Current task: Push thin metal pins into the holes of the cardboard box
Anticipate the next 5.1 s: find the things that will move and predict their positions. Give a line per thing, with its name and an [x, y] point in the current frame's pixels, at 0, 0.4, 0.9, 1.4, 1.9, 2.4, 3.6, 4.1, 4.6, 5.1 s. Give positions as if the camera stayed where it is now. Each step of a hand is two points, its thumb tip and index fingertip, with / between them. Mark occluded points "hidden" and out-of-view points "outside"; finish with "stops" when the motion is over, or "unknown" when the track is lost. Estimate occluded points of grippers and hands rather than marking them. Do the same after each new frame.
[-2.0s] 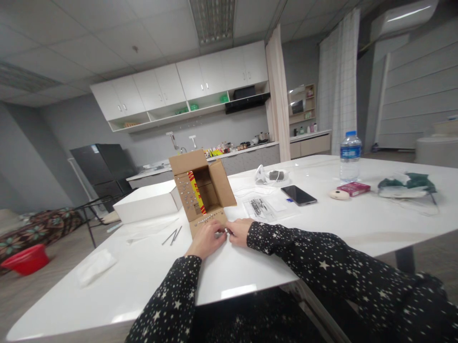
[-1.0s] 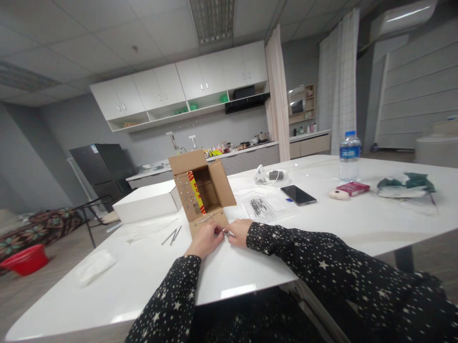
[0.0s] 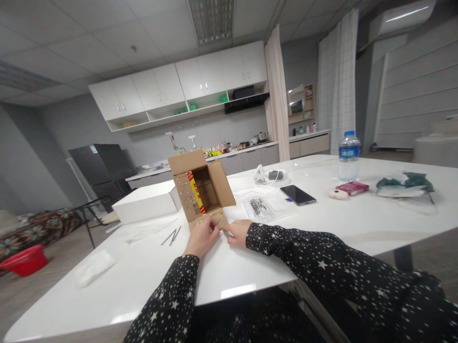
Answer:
thin metal pin: [218, 224] [211, 217] [211, 216] [211, 215] [213, 213] hidden hidden hidden hidden hidden
left hand: [216, 227]/[216, 228] [209, 220]/[210, 218] [209, 218]/[210, 216] [208, 217]/[209, 214] [211, 215]/[212, 212] [212, 214]/[211, 212] [213, 219]/[213, 215] [213, 221]/[214, 215] [212, 222]/[214, 217] [202, 221]/[202, 216]

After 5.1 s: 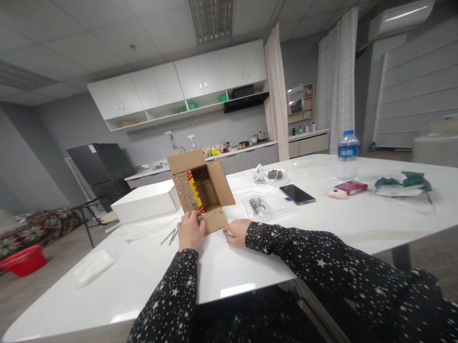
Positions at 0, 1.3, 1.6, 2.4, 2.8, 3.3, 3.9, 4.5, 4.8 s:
thin metal pin: hidden hidden [201, 221] [208, 222] [216, 229] [217, 231] hidden hidden hidden
left hand: [201, 220]/[201, 215] [197, 223]/[197, 221] [199, 222]/[198, 221] [205, 223]/[204, 223] [211, 230]/[211, 229] [214, 233]/[214, 233] [207, 226]/[208, 222] [201, 223]/[199, 221] [200, 223]/[199, 221]

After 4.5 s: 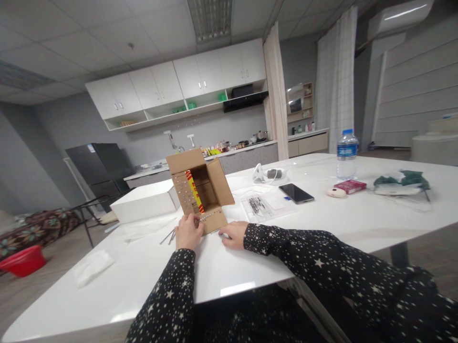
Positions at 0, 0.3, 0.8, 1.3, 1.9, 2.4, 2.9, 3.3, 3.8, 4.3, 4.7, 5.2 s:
thin metal pin: hidden hidden [200, 220] [212, 225] [216, 229] [216, 230] hidden hidden hidden hidden hidden hidden
thin metal pin: hidden hidden hidden hidden hidden hidden hidden hidden hidden [200, 219] [209, 221] [217, 227]
left hand: [200, 222]/[199, 220] [200, 223]/[199, 221] [198, 218]/[196, 217] [208, 225]/[207, 225] [212, 231]/[213, 231] [213, 232]/[213, 232] [203, 222]/[202, 218] [202, 223]/[201, 219] [201, 222]/[200, 220] [199, 216]/[197, 217] [207, 221]/[205, 220] [211, 228]/[210, 227]

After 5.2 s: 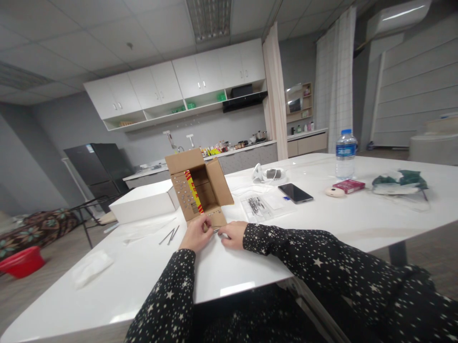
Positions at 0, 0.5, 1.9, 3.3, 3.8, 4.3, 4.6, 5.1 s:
left hand: [210, 229]/[210, 227] [211, 229]/[211, 229] [202, 220]/[201, 219] [212, 228]/[213, 228] [204, 222]/[204, 218] [204, 222]/[204, 218] [203, 221]/[203, 218] [201, 216]/[200, 215]

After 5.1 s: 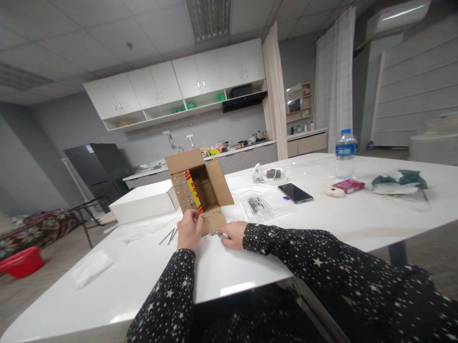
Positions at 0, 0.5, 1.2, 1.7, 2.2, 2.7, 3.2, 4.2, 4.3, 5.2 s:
thin metal pin: [201, 216] [212, 222] [215, 230] hidden hidden hidden hidden hidden hidden hidden
thin metal pin: hidden hidden hidden hidden hidden hidden hidden [204, 216] [206, 216] [218, 227]
left hand: [201, 216]/[200, 215] [208, 223]/[207, 222] [209, 225]/[211, 222] [207, 223]/[207, 215] [205, 222]/[206, 217] [206, 222]/[205, 217] [206, 222]/[205, 217] [204, 217]/[203, 216] [203, 216]/[202, 215] [214, 228]/[216, 228]

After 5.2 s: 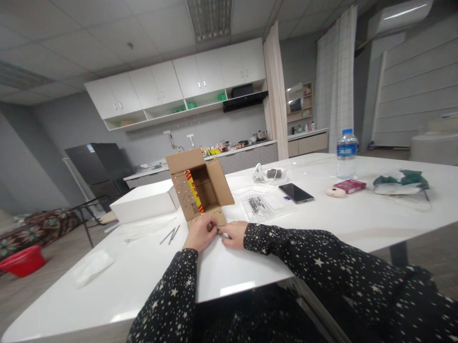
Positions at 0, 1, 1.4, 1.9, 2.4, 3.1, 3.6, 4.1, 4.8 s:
thin metal pin: hidden hidden hidden [208, 215] [208, 214] [208, 215] [218, 221] [220, 227] hidden
left hand: [214, 228]/[217, 227] [208, 221]/[209, 216] [208, 221]/[209, 216] [207, 219]/[208, 216] [206, 216]/[206, 215] [205, 215]/[204, 215] [213, 221]/[214, 220] [216, 227]/[218, 226] [213, 221]/[213, 216]

